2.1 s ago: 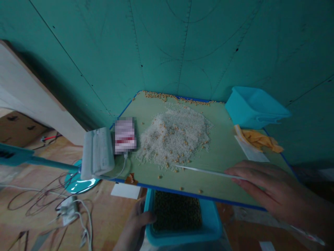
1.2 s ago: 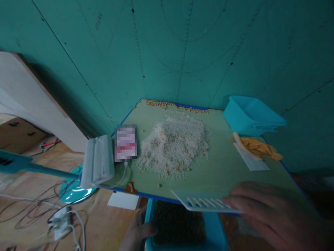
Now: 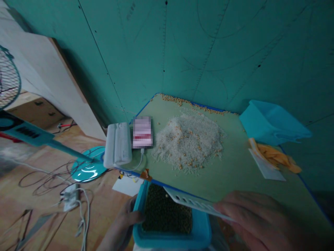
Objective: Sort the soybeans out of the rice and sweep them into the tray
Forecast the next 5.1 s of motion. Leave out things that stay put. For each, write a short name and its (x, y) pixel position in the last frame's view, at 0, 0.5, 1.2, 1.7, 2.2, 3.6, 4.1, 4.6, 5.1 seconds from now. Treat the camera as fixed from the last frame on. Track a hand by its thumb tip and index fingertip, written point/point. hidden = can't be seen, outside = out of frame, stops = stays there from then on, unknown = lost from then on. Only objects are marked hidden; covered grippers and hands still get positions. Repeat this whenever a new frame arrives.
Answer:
white slotted plastic scraper: (201, 204) (213, 170) (210, 174) (208, 182) (203, 208) (206, 210) (208, 176) (210, 173) (222, 176)
blue plastic tray of beans: (171, 215) (178, 217) (177, 214) (179, 216) (181, 216) (180, 216) (181, 216) (183, 217) (185, 217)
left hand: (147, 218)/(155, 198) (153, 220)/(162, 190) (154, 218)/(162, 187) (156, 218)/(164, 190) (156, 217)/(165, 197) (159, 214)/(165, 199) (157, 218)/(166, 196) (160, 217)/(167, 197) (162, 219)/(170, 195)
right hand: (238, 208)/(219, 212) (230, 175)/(219, 169) (230, 181)/(220, 178) (236, 190)/(222, 191) (244, 210)/(222, 216) (243, 219)/(220, 215) (239, 187)/(220, 184) (236, 183)/(222, 181) (254, 190)/(239, 184)

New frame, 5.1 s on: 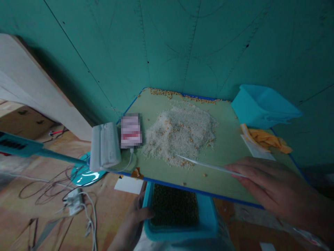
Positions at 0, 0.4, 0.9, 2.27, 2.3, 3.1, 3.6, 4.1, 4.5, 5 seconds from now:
white slotted plastic scraper: (211, 167) (220, 173) (218, 183) (221, 171) (220, 171) (216, 182) (216, 196) (214, 197) (216, 172) (220, 161)
blue plastic tray of beans: (179, 211) (184, 212) (185, 211) (187, 211) (187, 211) (185, 211) (186, 212) (185, 212) (181, 211) (179, 208)
left hand: (156, 216)/(164, 191) (161, 214)/(169, 191) (162, 213)/(170, 195) (164, 213)/(172, 193) (164, 213)/(171, 193) (161, 213)/(169, 194) (162, 213)/(170, 194) (162, 214)/(170, 194) (158, 214)/(166, 191) (158, 212)/(165, 190)
right hand: (242, 177)/(228, 173) (250, 186)/(233, 180) (255, 192)/(233, 188) (250, 176)/(234, 174) (250, 176)/(233, 174) (252, 188)/(231, 187) (256, 203)/(232, 200) (255, 209)/(233, 203) (239, 183)/(228, 176) (239, 168)/(229, 164)

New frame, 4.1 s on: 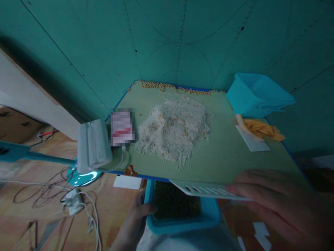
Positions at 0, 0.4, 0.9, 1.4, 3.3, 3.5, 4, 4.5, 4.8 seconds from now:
white slotted plastic scraper: (209, 190) (211, 165) (215, 154) (213, 152) (215, 178) (214, 166) (204, 155) (203, 162) (196, 155)
blue plastic tray of beans: (182, 206) (177, 205) (176, 202) (176, 203) (175, 203) (176, 203) (172, 204) stops
left hand: (158, 210)/(165, 189) (154, 210)/(161, 187) (154, 208)/(161, 185) (153, 208)/(160, 186) (153, 207)/(160, 186) (154, 207)/(159, 187) (150, 211)/(155, 189) (149, 210)/(155, 185) (148, 213)/(153, 187)
right hand: (250, 199)/(228, 195) (234, 174)/(223, 168) (234, 160)/(224, 156) (231, 157)/(222, 153) (238, 183)/(225, 177) (234, 170)/(224, 165) (219, 157)/(212, 155) (221, 166)/(214, 164) (211, 154)/(204, 154)

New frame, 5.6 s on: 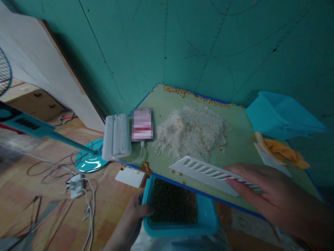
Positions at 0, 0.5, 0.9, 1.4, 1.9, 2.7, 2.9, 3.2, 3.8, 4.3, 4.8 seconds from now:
white slotted plastic scraper: (211, 175) (211, 179) (210, 196) (205, 163) (214, 125) (200, 120) (200, 124) (203, 129) (205, 134) (215, 145) (203, 167)
right hand: (231, 180)/(221, 176) (233, 188)/(223, 182) (241, 209)/(226, 206) (228, 172)/(217, 170) (230, 127)/(222, 126) (209, 118)/(202, 116) (211, 123)/(204, 120) (213, 129)/(205, 126) (215, 136)/(210, 136) (241, 159)/(229, 155) (228, 179)/(211, 175)

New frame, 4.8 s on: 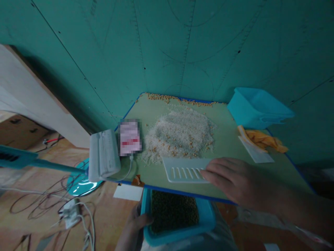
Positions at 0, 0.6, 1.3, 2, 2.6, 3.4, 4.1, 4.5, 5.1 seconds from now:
white slotted plastic scraper: (192, 171) (180, 144) (179, 141) (184, 141) (197, 152) (249, 151) (243, 160) (246, 162) (232, 167)
blue plastic tray of beans: (177, 215) (175, 216) (174, 215) (176, 216) (179, 217) hidden hidden hidden (188, 216)
right hand: (215, 179)/(201, 177) (196, 148)/(189, 147) (196, 145)/(187, 145) (199, 146)/(191, 146) (220, 159)/(211, 158) (261, 145)/(255, 142) (253, 151)/(247, 151) (256, 152)/(251, 150) (242, 157)/(237, 157)

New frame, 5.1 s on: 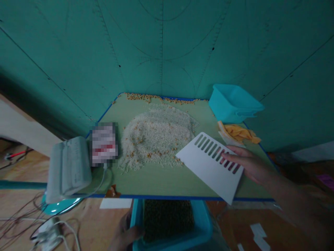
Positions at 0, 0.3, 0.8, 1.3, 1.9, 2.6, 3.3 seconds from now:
white slotted plastic scraper: (213, 165) (206, 163) (203, 163) (200, 163) (198, 167) (194, 171) (182, 178)
blue plastic tray of beans: (171, 223) (169, 225) (168, 225) (166, 222) (166, 220) (165, 220) (143, 228)
left hand: (144, 233)/(150, 206) (143, 232)/(147, 206) (141, 233)/(147, 207) (140, 231)/(146, 206) (139, 232)/(143, 205) (138, 233)/(143, 205) (109, 243)/(119, 214)
right hand: (220, 154)/(218, 153) (213, 152)/(211, 152) (210, 151)/(207, 150) (207, 151)/(205, 151) (203, 154)/(200, 153) (199, 157)/(196, 155) (186, 162)/(185, 163)

